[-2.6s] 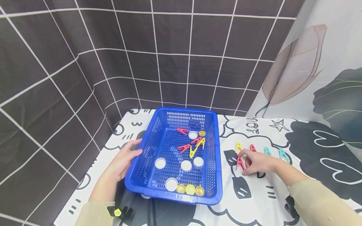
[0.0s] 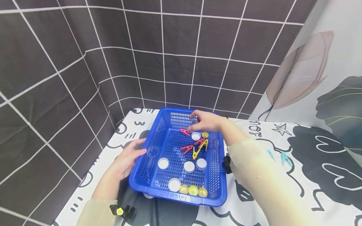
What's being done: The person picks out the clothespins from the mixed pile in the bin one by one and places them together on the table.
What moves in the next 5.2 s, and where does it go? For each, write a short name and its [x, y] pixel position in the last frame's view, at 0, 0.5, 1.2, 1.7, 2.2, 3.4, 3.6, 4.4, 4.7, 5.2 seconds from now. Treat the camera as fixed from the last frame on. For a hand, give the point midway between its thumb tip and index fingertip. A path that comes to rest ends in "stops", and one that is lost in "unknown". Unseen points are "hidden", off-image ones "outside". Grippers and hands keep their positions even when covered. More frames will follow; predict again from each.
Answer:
red clothespin: [187, 149] [187, 149] [185, 149] [183, 149] [180, 148] [172, 151] [172, 151] [183, 131] [192, 129] [210, 128]
right hand: [192, 124] [185, 129] [184, 147] [186, 149] [182, 152] [175, 155] [175, 155] [185, 135] [196, 132] [213, 132]

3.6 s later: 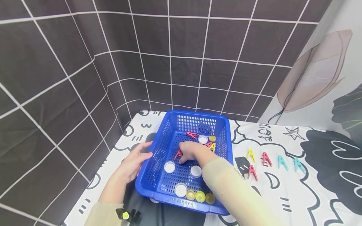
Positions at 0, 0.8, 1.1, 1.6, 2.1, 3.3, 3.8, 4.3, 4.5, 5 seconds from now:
red clothespin: [179, 154] [190, 135] [199, 132] [218, 132] [238, 135] [268, 171] [268, 172] stops
right hand: [182, 158] [192, 138] [203, 136] [220, 135] [241, 139] [271, 175] [271, 177] [271, 166] [267, 157] [243, 142]

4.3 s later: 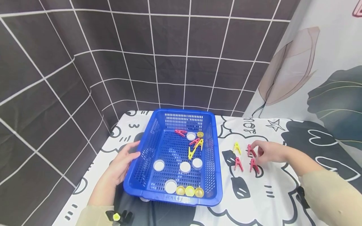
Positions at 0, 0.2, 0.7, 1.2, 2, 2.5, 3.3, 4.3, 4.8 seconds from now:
yellow clothespin: [191, 153] [191, 153] [191, 153] [191, 153] [191, 153] [191, 153] [188, 155] [185, 158] [185, 158]
right hand: [255, 157] [251, 149] [228, 136] [213, 132] [192, 141] [186, 149] [188, 159] stops

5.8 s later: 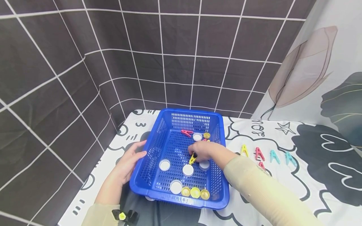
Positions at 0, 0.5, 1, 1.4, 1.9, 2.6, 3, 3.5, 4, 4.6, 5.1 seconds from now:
yellow clothespin: [192, 159] [189, 157] [187, 149] [199, 136] [229, 140] [267, 158] [275, 168] [280, 170] [282, 171] [281, 172] [279, 171]
right hand: [196, 160] [194, 160] [192, 151] [204, 138] [235, 143] [272, 163] [280, 172] [286, 177] [288, 177] [287, 179] [285, 177]

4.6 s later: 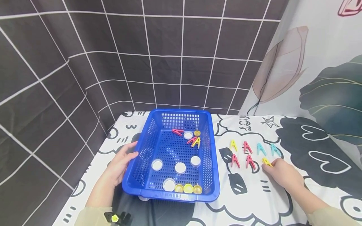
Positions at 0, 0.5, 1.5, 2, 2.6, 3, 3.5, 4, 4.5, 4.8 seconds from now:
yellow clothespin: [197, 142] [197, 142] [197, 142] [197, 142] [197, 142] [197, 142] hidden hidden hidden [183, 147]
red clothespin: [192, 140] [192, 140] [192, 140] [192, 140] [192, 140] hidden hidden hidden hidden [178, 145]
right hand: [273, 169] [271, 167] [231, 127] [205, 127] [194, 128] [189, 134] [191, 143] [194, 150] [194, 150] [186, 151]

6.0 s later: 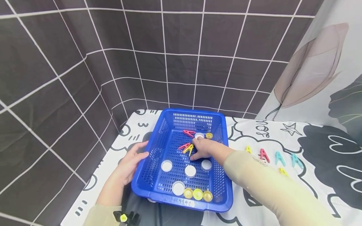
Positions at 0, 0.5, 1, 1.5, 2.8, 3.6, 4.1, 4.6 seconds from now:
yellow clothespin: [189, 149] [188, 156] [188, 151] [200, 140] [279, 147] [300, 171] [302, 177] [303, 178]
right hand: [194, 153] [191, 158] [192, 153] [204, 141] [283, 151] [305, 174] [307, 181] [307, 176]

